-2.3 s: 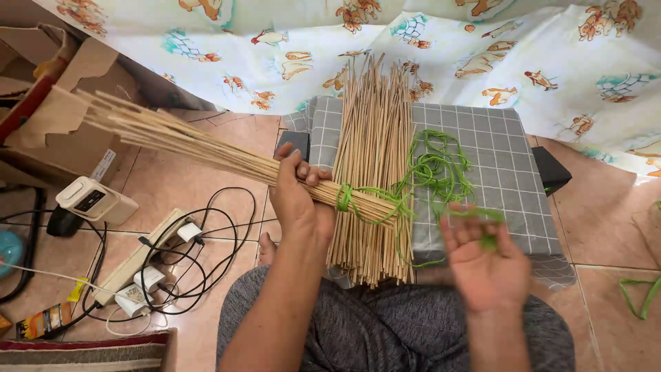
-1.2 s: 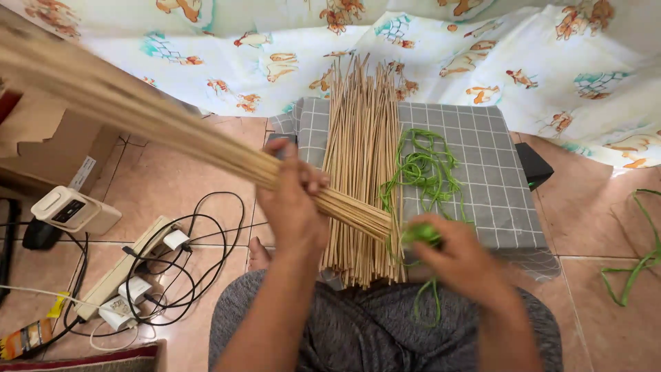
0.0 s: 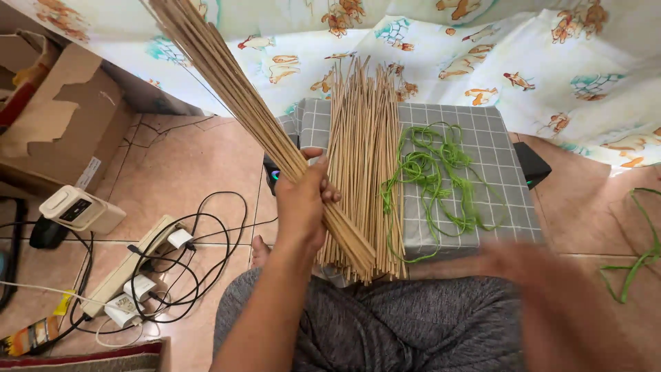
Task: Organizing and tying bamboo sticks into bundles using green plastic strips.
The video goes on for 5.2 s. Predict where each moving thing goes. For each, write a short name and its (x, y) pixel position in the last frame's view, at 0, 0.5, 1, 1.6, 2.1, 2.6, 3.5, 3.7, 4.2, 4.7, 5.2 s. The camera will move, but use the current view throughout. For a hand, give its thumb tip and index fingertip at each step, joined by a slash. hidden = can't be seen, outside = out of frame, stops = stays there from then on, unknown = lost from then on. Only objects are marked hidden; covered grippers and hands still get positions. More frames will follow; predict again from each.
bundle of bamboo sticks: (266, 132) (300, 148) (319, 157) (324, 159) (315, 155) (321, 165) hidden hidden hidden hidden hidden
left hand: (321, 163)/(318, 155) (328, 175)/(327, 165) (331, 185)/(331, 185) (343, 184)/(341, 184) (327, 175)/(317, 176) (324, 174)/(300, 165) (323, 168)/(304, 156) (323, 174)/(314, 165) (326, 174)/(316, 161) (302, 166)/(295, 154) (290, 166)/(288, 167)

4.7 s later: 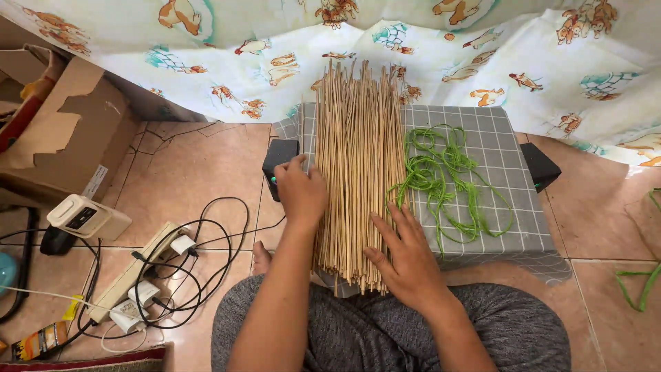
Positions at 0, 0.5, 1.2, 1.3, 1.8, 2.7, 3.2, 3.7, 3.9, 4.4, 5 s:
left hand: (311, 169)/(305, 157) (300, 169)/(298, 171) (310, 162)/(308, 167) (312, 164)/(310, 166) (323, 167)/(320, 170) (339, 181)/(324, 180) (336, 184)/(321, 175) (334, 182)/(321, 174) (328, 179)/(318, 172) (335, 182)/(321, 176) (333, 173)/(329, 163)
right hand: (368, 247)/(374, 215) (368, 247)/(374, 214) (368, 248)/(374, 212) (368, 247)/(375, 210) (376, 244)/(383, 210) (388, 245)/(397, 211) (382, 245)/(390, 212) stops

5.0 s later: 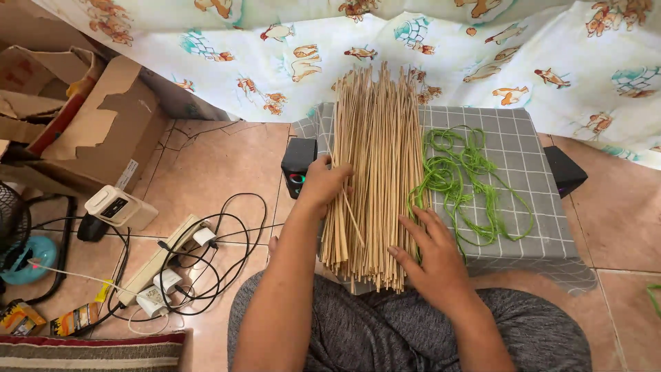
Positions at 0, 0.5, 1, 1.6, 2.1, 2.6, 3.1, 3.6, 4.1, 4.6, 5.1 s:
bundle of bamboo sticks: (342, 170) (348, 160) (353, 150) (387, 152) (401, 154) (361, 154) (329, 148) (344, 147) (347, 148) (360, 150) (316, 146)
single bamboo stick: (336, 176) (333, 157) hidden hidden hidden (380, 226) (397, 194) (372, 145) hidden hidden hidden
left hand: (346, 172)/(343, 162) (361, 162)/(350, 141) (381, 167)/(369, 155) (398, 192)/(375, 153) (423, 192)/(419, 180) (395, 174)/(402, 150) (361, 159)/(367, 142) (374, 162)/(376, 151) (384, 164)/(383, 156) (411, 191)/(416, 169) (382, 167)/(380, 155)
right hand: (393, 249)/(402, 218) (394, 246)/(404, 216) (388, 256)/(393, 244) (379, 272)/(393, 214) (380, 257)/(382, 221) (398, 277)/(411, 237) (455, 311)/(444, 262) (413, 266)/(409, 237) (407, 264)/(408, 234) (394, 272)/(395, 234) (501, 230)/(435, 208)

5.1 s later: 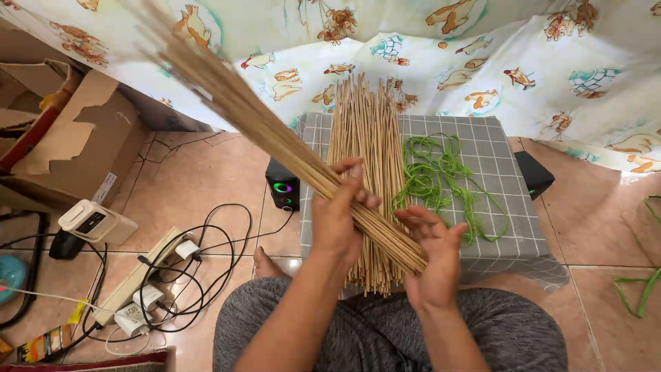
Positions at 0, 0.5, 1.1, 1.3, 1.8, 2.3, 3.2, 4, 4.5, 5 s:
bundle of bamboo sticks: (294, 155) (314, 152) (357, 147) (382, 147) outside outside outside (658, 248) outside outside
left hand: (358, 172)/(356, 161) (374, 175)/(377, 168) (410, 190)/(411, 172) (430, 201)/(441, 191) (375, 179)/(377, 164) (392, 185)/(395, 181) (419, 202)/(420, 190) (472, 280)/(478, 249) (463, 247)/(459, 210) (463, 251)/(466, 225)
right hand: (470, 227)/(411, 210) (415, 235)/(407, 202) (389, 259)/(403, 208) (396, 256)/(420, 208) (604, 204)/(601, 216) (583, 198)/(582, 208) (593, 206)/(599, 202) (542, 252)/(580, 204) (648, 194)/outside (595, 197)/(607, 198)

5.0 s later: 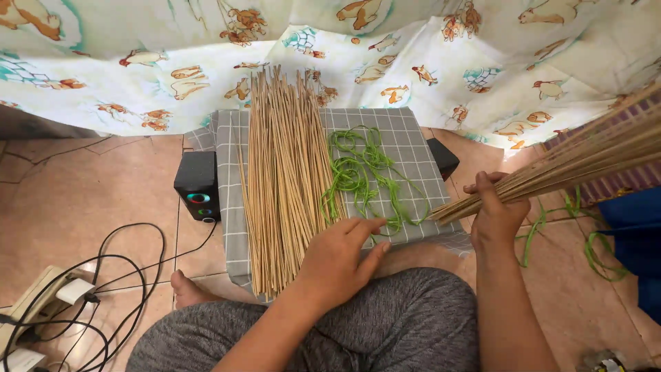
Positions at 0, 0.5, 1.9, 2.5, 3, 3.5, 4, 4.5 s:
bundle of bamboo sticks: (558, 170) (554, 168) (463, 208) (259, 153) (179, 150) (221, 149) (218, 151) (226, 153)
single bamboo stick: hidden hidden hidden hidden hidden (300, 187) (315, 165) (398, 177)
left hand: (383, 247)/(384, 220) (383, 247)/(385, 223) (378, 294)/(371, 214) (321, 208)/(325, 195) (256, 185)/(265, 185) (275, 189)/(282, 197) (277, 190)/(289, 198) (286, 192)/(299, 192)
right hand: (482, 179)/(490, 178) (481, 177)/(484, 173) (379, 231)/(380, 215) (326, 286)/(336, 212) (335, 238)/(338, 221) (316, 250)/(314, 216) (366, 246)/(364, 220) (456, 247)/(454, 223)

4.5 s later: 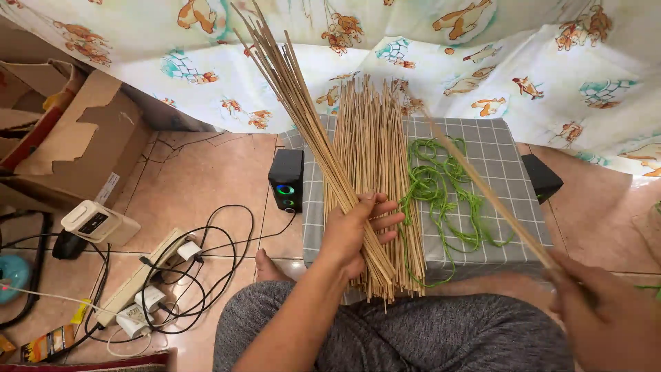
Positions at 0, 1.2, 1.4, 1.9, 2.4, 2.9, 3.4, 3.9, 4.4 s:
bundle of bamboo sticks: (323, 155) (310, 158) (306, 160) (323, 161) (334, 160) (331, 157) (334, 157) (307, 152) (245, 225)
left hand: (371, 196)/(383, 198) (384, 201)/(386, 200) (376, 196)/(381, 195) (403, 211)/(410, 208) (404, 212)/(409, 214) (397, 216)/(400, 232) (413, 220)/(416, 227) (435, 253)/(376, 205) (361, 270)/(371, 252)
right hand: (557, 284)/(557, 256) (402, 254)/(399, 234) (451, 238)/(416, 226) (485, 236)/(420, 215) (400, 283)/(414, 206) (386, 287)/(405, 217) (387, 268)/(405, 220) (389, 259)/(402, 248) (390, 269)/(399, 268)

